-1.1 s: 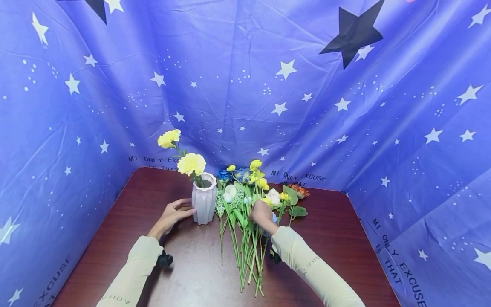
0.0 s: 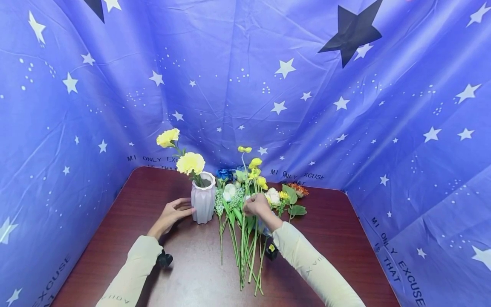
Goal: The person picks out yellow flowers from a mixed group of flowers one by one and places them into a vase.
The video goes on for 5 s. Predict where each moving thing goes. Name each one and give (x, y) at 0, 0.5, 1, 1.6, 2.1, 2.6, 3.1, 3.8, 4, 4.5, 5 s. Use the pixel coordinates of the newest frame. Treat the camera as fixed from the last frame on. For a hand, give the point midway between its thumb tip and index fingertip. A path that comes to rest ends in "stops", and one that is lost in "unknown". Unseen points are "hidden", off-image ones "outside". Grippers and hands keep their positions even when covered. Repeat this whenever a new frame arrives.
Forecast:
yellow poppy stem with two blooms: (246, 196) (245, 193) (244, 193) (244, 197) (242, 194) (238, 188) (240, 179) (247, 155) (253, 147) (264, 129) (266, 119)
right hand: (251, 210) (248, 207) (246, 206) (247, 206) (245, 204) (242, 200) (243, 192) (248, 165) (253, 158) (262, 138) (262, 129)

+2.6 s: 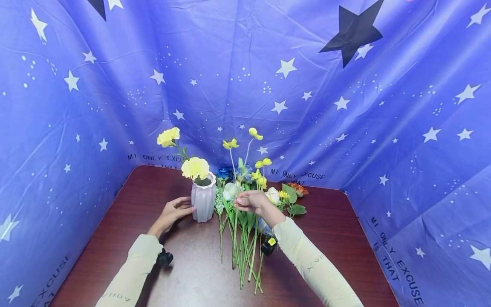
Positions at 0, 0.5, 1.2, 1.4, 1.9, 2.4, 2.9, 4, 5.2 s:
yellow poppy stem with two blooms: (239, 187) (240, 178) (248, 154) (254, 147) (265, 128) (267, 118) (261, 123) (231, 144) (211, 153)
right hand: (243, 199) (243, 191) (249, 164) (254, 157) (263, 137) (263, 128) (256, 133) (230, 153) (215, 170)

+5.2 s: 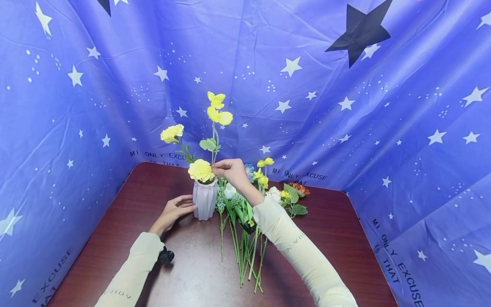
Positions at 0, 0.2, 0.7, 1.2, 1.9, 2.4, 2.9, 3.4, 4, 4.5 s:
yellow poppy stem with three blooms: (261, 188) (261, 188) (261, 188) (261, 188) (261, 188) (261, 188) (261, 188) (261, 188) (261, 188) (263, 205)
right hand: (217, 169) (217, 169) (217, 170) (219, 169) (220, 170) (227, 171) (251, 177) (272, 188) (269, 208) (267, 214)

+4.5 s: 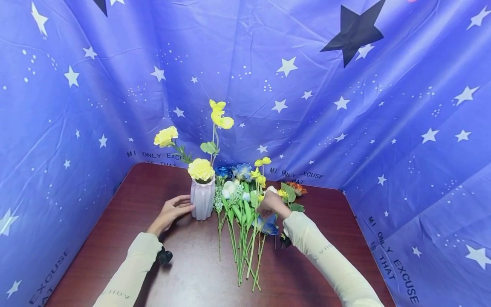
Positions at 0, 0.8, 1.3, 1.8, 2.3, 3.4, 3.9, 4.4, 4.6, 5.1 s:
yellow poppy stem with three blooms: (258, 201) (258, 202) (259, 203) (259, 203) (258, 202) (256, 204) (255, 202) (252, 198) (252, 198) (250, 194)
right hand: (264, 213) (262, 216) (264, 216) (264, 215) (263, 213) (258, 214) (258, 213) (254, 212) (253, 210) (253, 205)

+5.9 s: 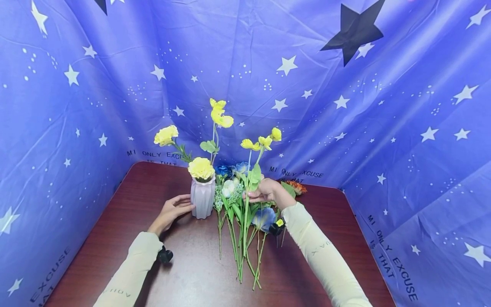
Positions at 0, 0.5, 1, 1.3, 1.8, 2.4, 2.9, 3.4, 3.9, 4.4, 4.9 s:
yellow poppy stem with three blooms: (249, 184) (252, 174) (256, 160) (261, 147) (269, 132) (267, 132) (260, 137) (249, 142) (242, 144) (235, 146) (232, 148)
right hand: (252, 194) (255, 184) (258, 169) (262, 155) (266, 139) (263, 137) (255, 143) (244, 151) (238, 155) (232, 157) (228, 159)

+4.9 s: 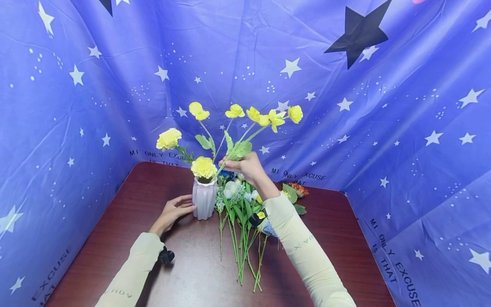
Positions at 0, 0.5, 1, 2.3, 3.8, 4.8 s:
yellow poppy stem with three blooms: (235, 149) (227, 153) stops
right hand: (230, 160) (223, 166) (222, 168) (226, 168) stops

